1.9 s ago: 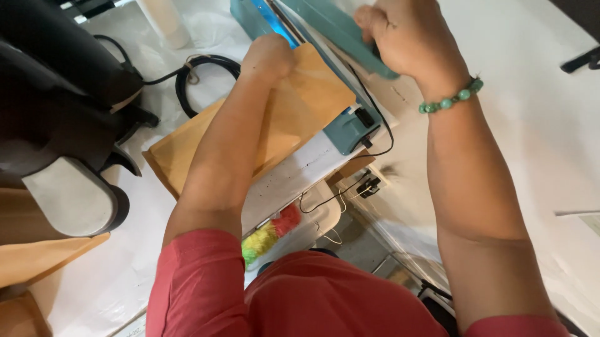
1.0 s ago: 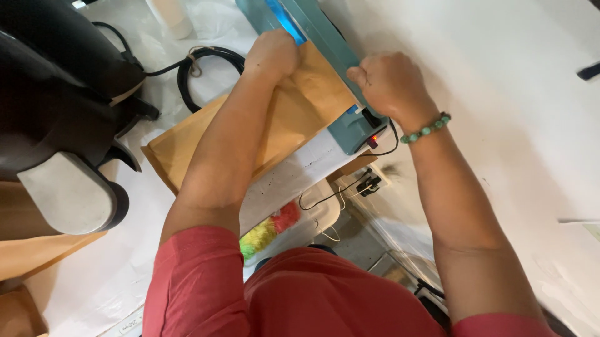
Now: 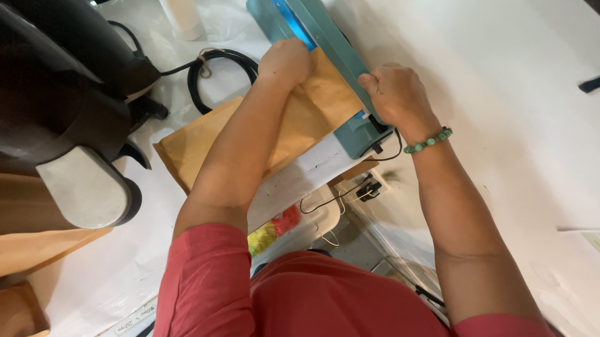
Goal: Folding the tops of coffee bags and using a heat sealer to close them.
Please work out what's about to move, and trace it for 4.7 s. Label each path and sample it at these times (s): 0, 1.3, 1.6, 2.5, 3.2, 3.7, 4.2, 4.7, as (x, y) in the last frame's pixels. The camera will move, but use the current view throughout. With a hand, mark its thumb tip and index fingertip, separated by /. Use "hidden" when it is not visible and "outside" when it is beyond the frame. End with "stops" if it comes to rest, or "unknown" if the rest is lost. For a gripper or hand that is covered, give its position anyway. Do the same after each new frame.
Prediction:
teal heat sealer with hinged arm: (336, 64) (336, 63) (348, 51) (312, 89) stops
kraft paper coffee bag: (283, 117) (284, 117) (279, 115) (251, 172) (222, 218) (196, 229) (207, 246) (215, 265)
left hand: (292, 62)/(300, 65) (292, 62)/(300, 67) (294, 51)/(295, 61) (184, 91)/(154, 109) (150, 144)/(134, 154) (97, 189)/(89, 181) (128, 202)/(103, 193) (131, 225)/(152, 225)
right hand: (362, 75)/(384, 97) (361, 74)/(387, 93) (457, 42)/(424, 49) (308, 107)/(305, 77) (247, 85)/(239, 82) (202, 111)/(217, 83) (213, 123)/(215, 108) (219, 154)/(238, 151)

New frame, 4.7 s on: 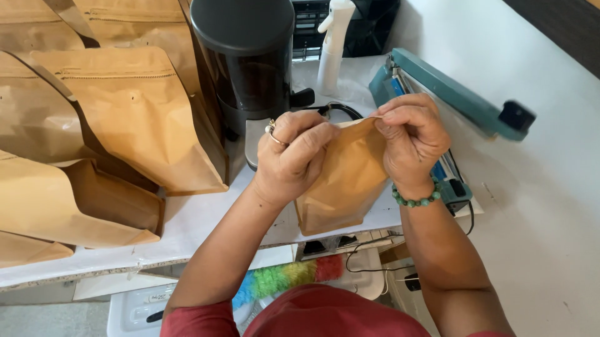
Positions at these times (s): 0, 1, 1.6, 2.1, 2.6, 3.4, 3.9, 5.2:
kraft paper coffee bag: (345, 178) (263, 200) (103, 198) (110, 198) (105, 207) (105, 170) (134, 181) outside
left hand: (326, 130)/(338, 131) (232, 197)/(237, 195) (213, 233)/(129, 223) (198, 258)/(141, 218) (233, 269)/(174, 262) (218, 230)/(167, 230) (221, 225)/(146, 227) unknown
right hand: (378, 115)/(384, 120) (323, 162)/(321, 151) (198, 141)/(214, 148) (204, 140)/(200, 125) (224, 214)/(216, 168) (211, 224)/(213, 184) (218, 223)/(221, 192) (240, 208)/(241, 196)

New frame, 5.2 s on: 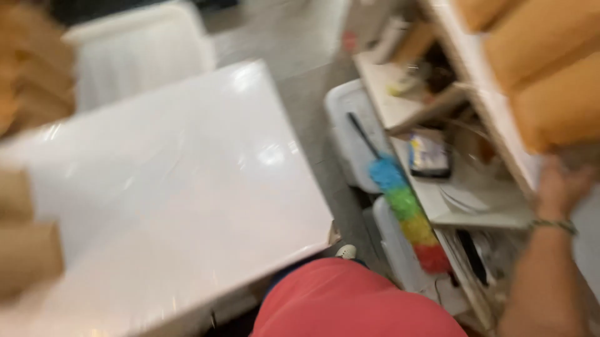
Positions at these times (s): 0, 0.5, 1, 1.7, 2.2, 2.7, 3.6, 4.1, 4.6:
kraft paper coffee bag: (28, 257) (93, 214) (143, 180) (233, 166) (237, 162) (215, 101) (216, 88) (226, 89) (224, 89)
kraft paper coffee bag: hidden hidden hidden outside outside outside (123, 115) (164, 133) (164, 133)
right hand: (551, 154)/(567, 151) (502, 169)/(504, 165) (219, 169)/(209, 98) (215, 133)/(181, 133) (218, 105)/(215, 115) (207, 55)/(202, 63) (204, 65)/(222, 67) (213, 72)/(229, 64) (209, 67)/(226, 62)

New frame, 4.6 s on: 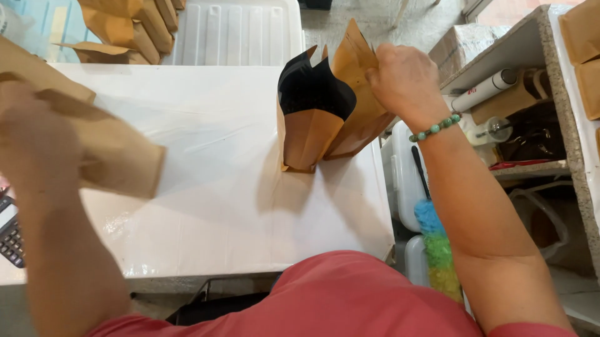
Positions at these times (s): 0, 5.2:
kraft paper coffee bag: (361, 94) (396, 89)
kraft paper coffee bag: (103, 150) (248, 106)
right hand: (372, 72)/(393, 73) (252, 210)/(278, 153)

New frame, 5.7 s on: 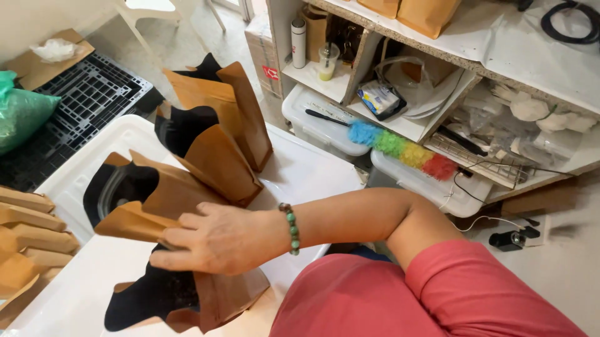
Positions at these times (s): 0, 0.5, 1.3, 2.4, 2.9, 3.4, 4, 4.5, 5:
kraft paper coffee bag: (192, 295) (197, 270) (185, 297) (190, 286) stops
kraft paper coffee bag: hidden outside hidden hidden hidden (328, 84) (324, 141) (320, 148) (318, 144)
right hand: (187, 255)/(157, 258) (222, 234)/(162, 235) (190, 255)/(184, 259) (224, 206)/(185, 158) (326, 88)/(275, 88) (357, 154)/(346, 121) (330, 140)/(329, 132) (325, 128)/(323, 129) (326, 129)/(325, 126)

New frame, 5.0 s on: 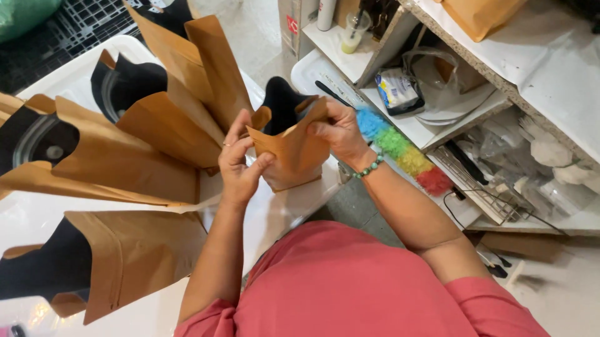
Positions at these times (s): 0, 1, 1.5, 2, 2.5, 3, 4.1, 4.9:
kraft paper coffee bag: (291, 139) (588, 110) outside outside outside outside outside outside
left hand: (271, 152)/(262, 138) (576, 61)/(551, 70) outside outside outside outside outside outside
right hand: (304, 124)/(304, 120) outside outside outside outside outside outside outside

